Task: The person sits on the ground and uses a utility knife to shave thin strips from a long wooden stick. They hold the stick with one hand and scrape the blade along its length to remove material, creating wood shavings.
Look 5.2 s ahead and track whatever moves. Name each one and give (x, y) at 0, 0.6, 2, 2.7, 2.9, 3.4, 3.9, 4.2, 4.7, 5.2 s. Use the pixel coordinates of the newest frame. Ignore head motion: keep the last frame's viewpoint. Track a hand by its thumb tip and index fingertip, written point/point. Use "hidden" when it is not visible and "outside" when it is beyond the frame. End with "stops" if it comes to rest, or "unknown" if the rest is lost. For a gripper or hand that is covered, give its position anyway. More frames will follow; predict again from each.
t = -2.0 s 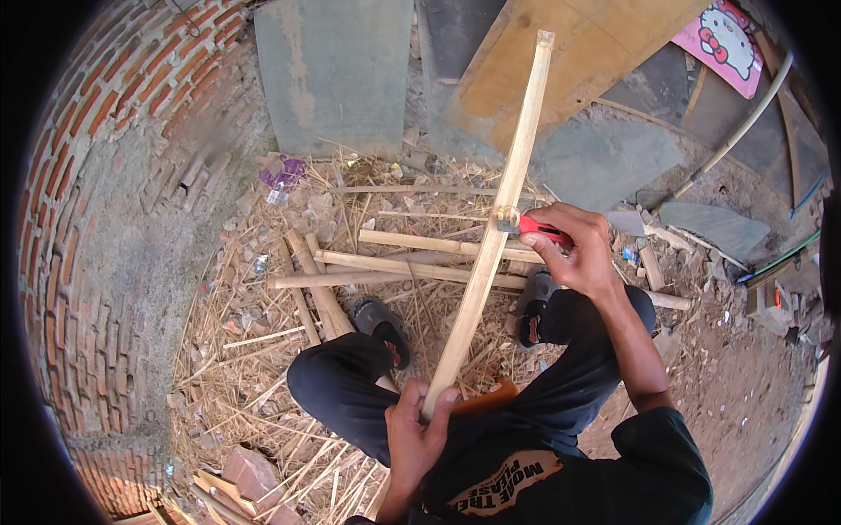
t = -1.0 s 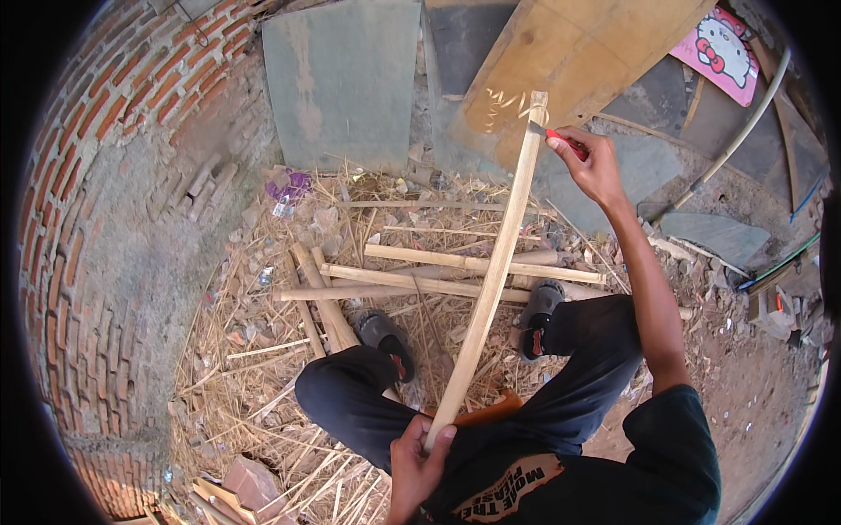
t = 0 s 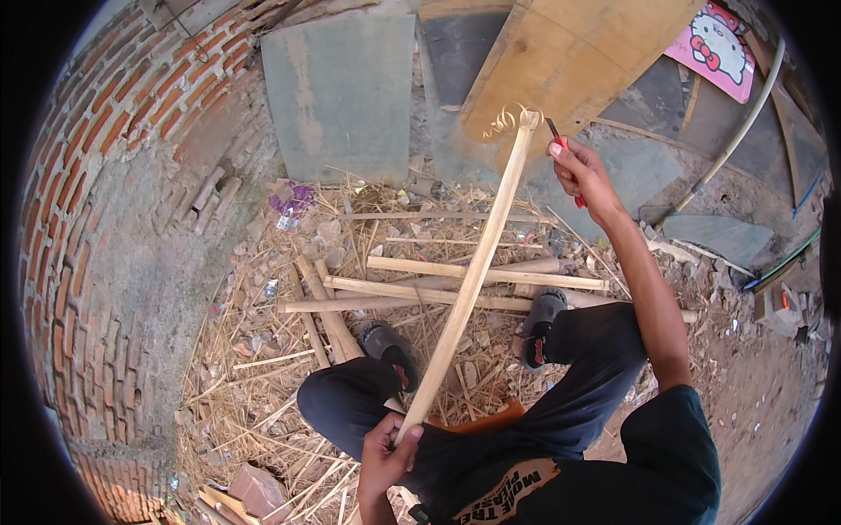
long bamboo stick: (465, 302) (457, 314) (421, 354) (405, 354) (403, 354) (398, 342) (367, 308) (395, 275) (484, 274) (488, 275)
red utility knife: (564, 152) (566, 149) (550, 178) (548, 177) (548, 175) (563, 166) (557, 200) (545, 180) (537, 199) (566, 184)
curly wood shaving: (505, 122) (497, 139) (556, 199) (539, 193) (537, 195) (555, 180) hidden hidden hidden hidden
left hand: (418, 427)/(411, 436) (411, 429)/(402, 441) (361, 444)/(349, 451) (348, 442)/(334, 451) (348, 441)/(336, 449) (348, 439)/(340, 449) (349, 428)/(341, 438) (389, 392)/(389, 404) (460, 370)/(455, 355) (452, 393)/(446, 386)
right hand: (552, 144)/(546, 154) (533, 152)/(538, 144) (533, 203)/(543, 201) (523, 198)/(528, 200) (523, 192)/(524, 193) (536, 170)/(538, 177) (554, 208)/(557, 199) (526, 180)/(511, 187) (502, 203)/(494, 220) (559, 156)/(530, 178)

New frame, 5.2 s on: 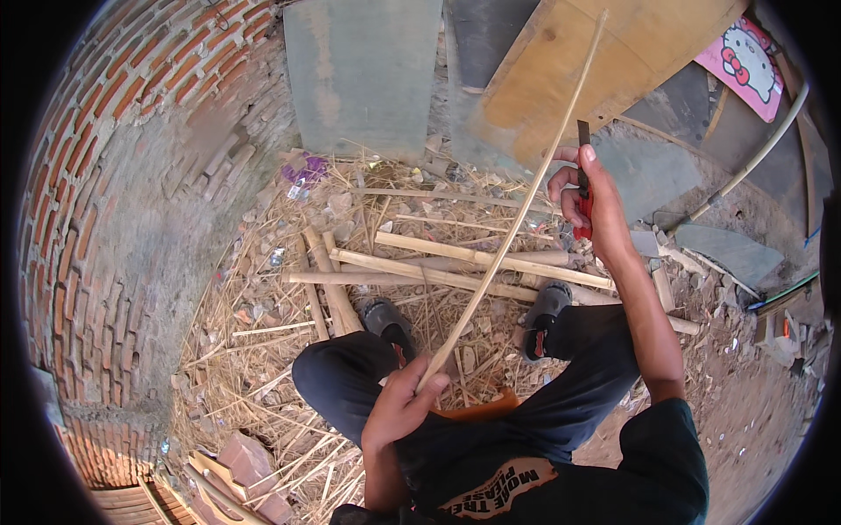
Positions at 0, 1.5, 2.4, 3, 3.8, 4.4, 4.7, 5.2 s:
long bamboo stick: (497, 261) (507, 246) (515, 251) (514, 253) (546, 280) (495, 256) stops
red utility knife: (585, 177) (496, 343) (492, 358) (493, 356) (597, 233) (498, 354) (484, 366) (480, 365)
left hand: (448, 378)/(443, 371) (469, 356)/(450, 368) (473, 365)/(458, 370) (473, 363)/(457, 373) (474, 412)/(455, 419) (462, 376)/(451, 376) (471, 372)/(462, 370) (475, 371)/(460, 367)
right hand: (580, 148)/(548, 166) (493, 345)/(499, 318) (482, 371)/(488, 345) (485, 366)/(490, 341) (582, 243)/(587, 231) (486, 365)/(491, 340) (475, 378)/(475, 351) (473, 378)/(473, 351)

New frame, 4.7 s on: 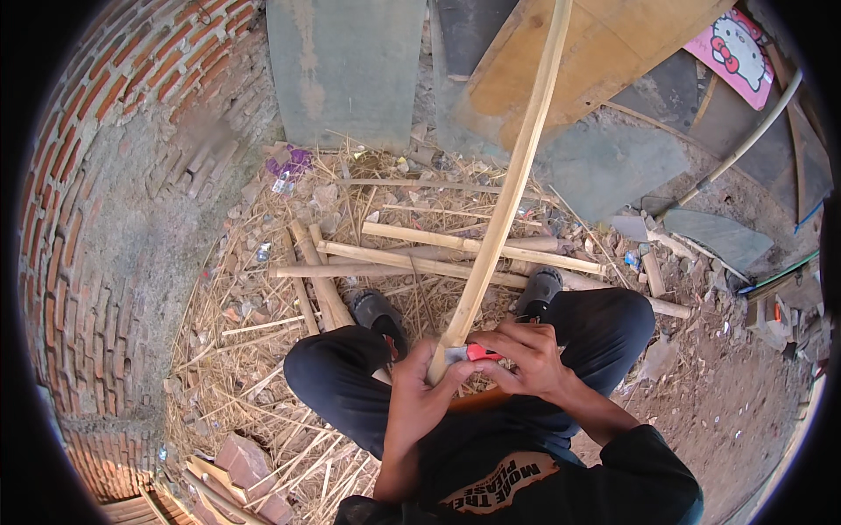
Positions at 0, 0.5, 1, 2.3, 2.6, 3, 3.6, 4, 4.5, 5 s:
long bamboo stick: (493, 243) (492, 242) (489, 243) (470, 247) (491, 242) (486, 241) (487, 245) stops
red utility knife: (481, 353) (477, 353) (474, 356) (530, 318) (479, 354) (472, 349) (551, 270) (478, 347) (483, 333) (487, 328)
right hand: (472, 366)/(471, 338) (470, 366)/(469, 338) (470, 368)/(468, 343) (511, 330)/(521, 306) (470, 367)/(472, 341) (467, 361)/(469, 337) (537, 276)/(545, 261) (469, 359)/(473, 336) (474, 347)/(478, 322) (481, 336)/(488, 312)

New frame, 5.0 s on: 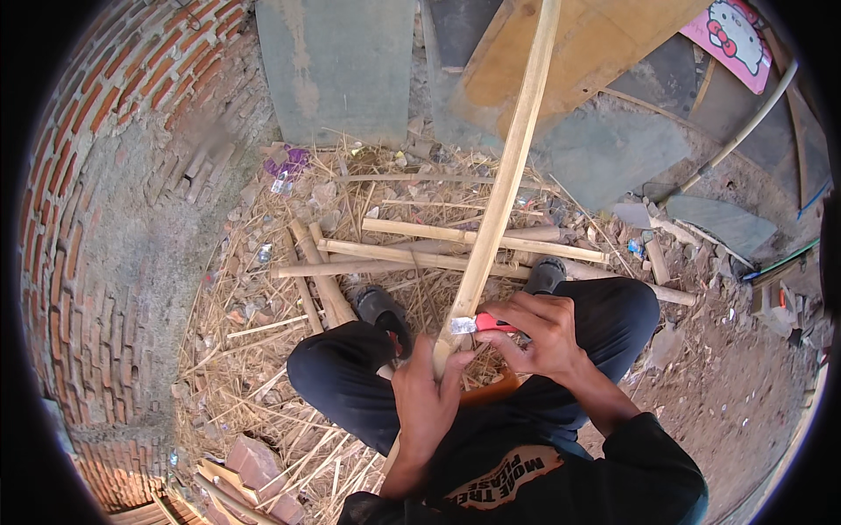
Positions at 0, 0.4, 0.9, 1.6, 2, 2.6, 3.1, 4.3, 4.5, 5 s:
long bamboo stick: (490, 238) (519, 257) (495, 240) (491, 239) (489, 243) (490, 247) (490, 250) (470, 241) (499, 247) (499, 241)
red utility knife: (488, 323) (578, 223) (485, 339) (488, 320) (491, 316) (496, 309) (509, 289) (543, 257) (534, 267) (529, 273)
left hand: (469, 348)/(444, 353) (471, 378)/(449, 387) (469, 352)/(449, 354) (464, 353)/(441, 364) (458, 360)/(441, 370) (456, 370)/(435, 380) (452, 383)/(434, 391) (441, 366)/(433, 377) (453, 364)/(442, 371) (466, 336)/(454, 331)
right hand: (482, 332)/(488, 307) (558, 232)/(564, 221) (475, 351)/(481, 327) (481, 334)/(487, 312) (484, 327)/(491, 305) (484, 323)/(491, 297) (500, 294)/(509, 269) (513, 272)/(503, 255) (491, 278)/(486, 263) (493, 281)/(488, 267)

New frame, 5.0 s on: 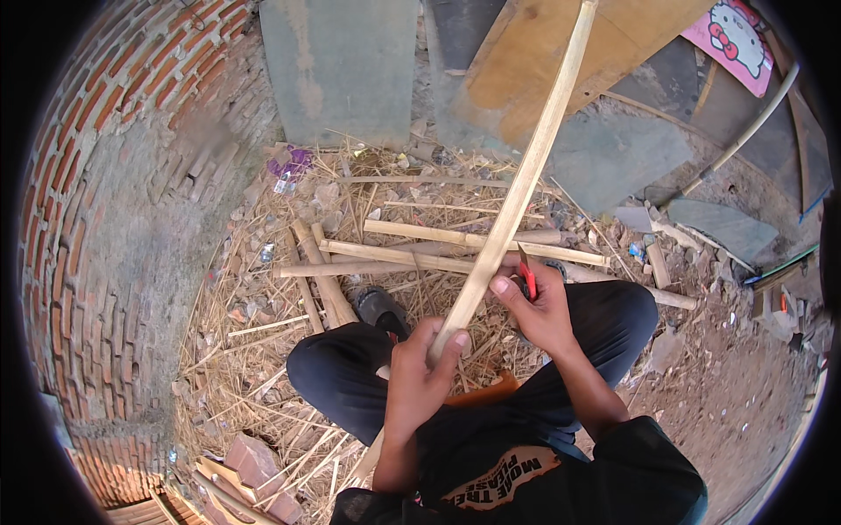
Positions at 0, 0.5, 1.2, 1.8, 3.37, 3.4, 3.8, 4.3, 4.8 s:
long bamboo stick: (498, 244) (493, 237) (495, 235) (504, 241) (502, 290) (495, 290) (476, 266) (504, 252) (494, 242)
red utility knife: (527, 276) (479, 330) (481, 327) (498, 312) (594, 128) (595, 124) (556, 212) (542, 241) (490, 337)
left hand: (464, 337)/(452, 333) (486, 348)/(459, 327) (470, 338)/(460, 330) (468, 343)/(458, 344) (439, 420)/(430, 425) (437, 418)/(429, 424) (433, 390)/(432, 406) (454, 362)/(463, 370) (486, 352)/(454, 352)
right hand: (491, 283)/(487, 270) (477, 344)/(477, 317) (477, 340)/(480, 315) (491, 323)/(498, 297) (592, 126)/(597, 130) (594, 126)/(598, 131) (539, 212)/(539, 205) (498, 262)/(498, 233) (485, 349)/(487, 322)

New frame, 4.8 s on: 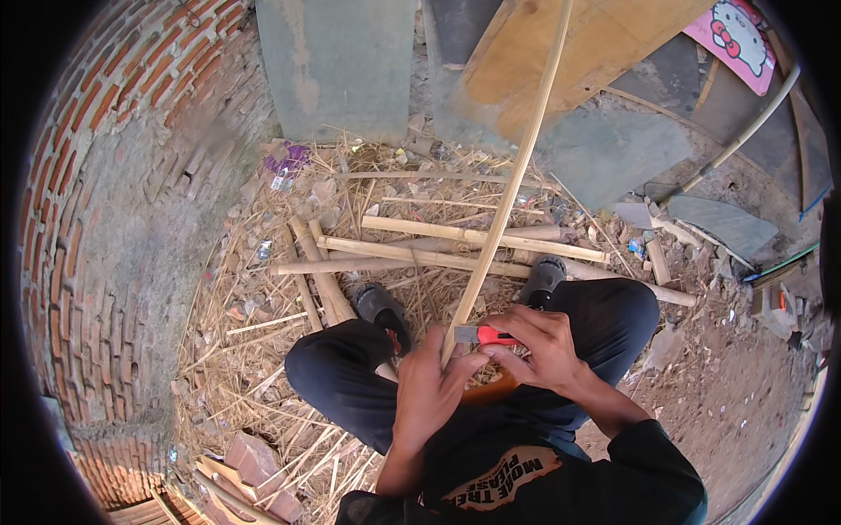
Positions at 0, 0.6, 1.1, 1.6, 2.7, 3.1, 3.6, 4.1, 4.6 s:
long bamboo stick: (494, 239) (487, 237) (492, 236) (500, 239) (505, 266) (470, 245) (487, 238) (486, 237) (509, 258)
red utility knife: (490, 336) (474, 340) (486, 321) (502, 301) (600, 156) (545, 230) (467, 344) (469, 342) (550, 233)
left hand: (486, 351)/(454, 351) (482, 342)/(452, 340) (468, 340)/(450, 344) (464, 350)/(445, 340) (443, 400)/(432, 403) (426, 366)/(435, 389) (463, 350)/(452, 349) (469, 349)/(444, 345) (464, 378)/(450, 378)
right hand: (485, 348)/(487, 321) (474, 352)/(473, 327) (480, 334)/(484, 310) (492, 315)/(499, 290) (591, 166)/(596, 161) (540, 243)/(545, 234) (464, 357)/(465, 332) (469, 354)/(468, 330) (540, 245)/(546, 230)

